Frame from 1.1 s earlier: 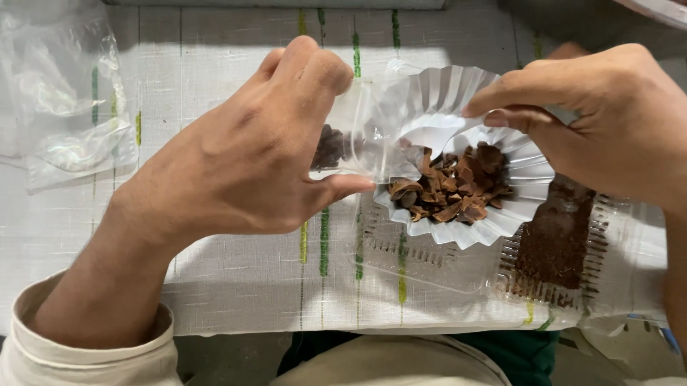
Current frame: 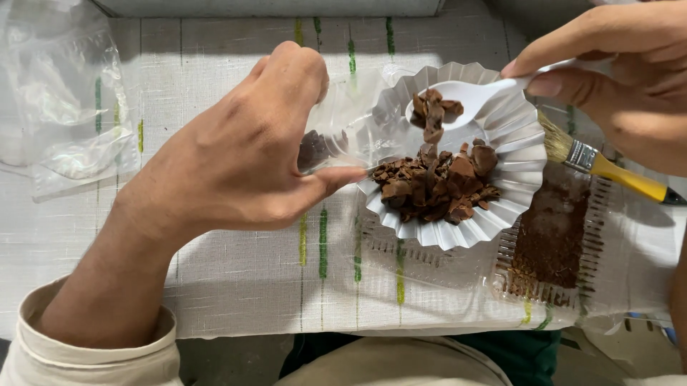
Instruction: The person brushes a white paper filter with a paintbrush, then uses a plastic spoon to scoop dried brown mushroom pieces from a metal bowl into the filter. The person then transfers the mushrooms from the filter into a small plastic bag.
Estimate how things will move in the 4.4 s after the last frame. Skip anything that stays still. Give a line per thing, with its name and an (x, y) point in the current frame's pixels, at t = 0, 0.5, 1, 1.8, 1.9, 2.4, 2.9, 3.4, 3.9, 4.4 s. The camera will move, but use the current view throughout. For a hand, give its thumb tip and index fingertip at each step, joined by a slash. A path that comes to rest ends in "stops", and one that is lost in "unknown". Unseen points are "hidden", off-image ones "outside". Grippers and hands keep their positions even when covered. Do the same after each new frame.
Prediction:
white plastic spoon: (488, 94) (440, 112) (435, 111) (475, 66) (475, 60) (506, 62) (501, 119) (471, 159) (495, 130) (461, 148)
small clear zip bag with mushroom pieces: (346, 134) (352, 142) (352, 144) (328, 112) (329, 113) (330, 139) (348, 145) (355, 146) stops
left hand: (369, 175)/(312, 124) (381, 187)/(321, 130) (379, 184)/(326, 119) (352, 167)/(299, 87) (352, 174)/(300, 93) (356, 190)/(309, 111) (365, 198)/(317, 118) (373, 198)/(332, 109) (364, 204)/(331, 102) (372, 200)/(332, 91)
right hand: (528, 73)/(510, 68) (490, 96)/(470, 92) (507, 97)/(491, 87) (473, 97)/(478, 102) (472, 95)/(474, 103) (529, 80)/(527, 64) (595, 104)/(559, 134) (506, 150)/(474, 149) (523, 127)/(503, 113) (503, 141)/(478, 138)

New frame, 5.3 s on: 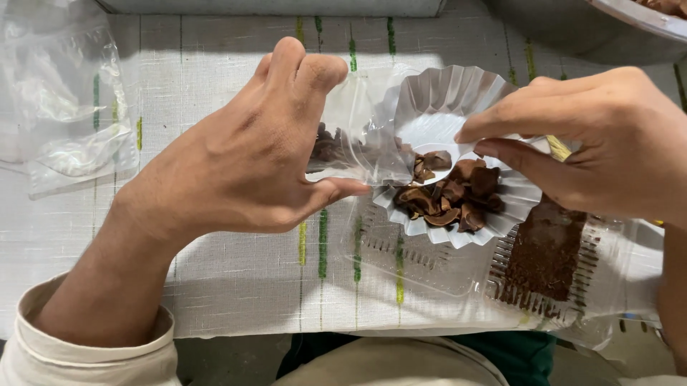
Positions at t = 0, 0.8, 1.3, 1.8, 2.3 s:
white plastic spoon: (459, 148) (503, 131) (441, 149) (538, 89) (487, 105)
small clear zip bag with mushroom pieces: (356, 139) (360, 153) (365, 164) (363, 146) (368, 149)
left hand: (374, 193)/(322, 101) (377, 205)/(334, 142) (382, 217)/(340, 150) (382, 199)/(333, 133) (381, 199)/(337, 132)
right hand: (482, 150)/(463, 140) (527, 127)/(498, 114) (449, 157)/(457, 133) (566, 99)/(564, 76) (538, 176)/(514, 153)

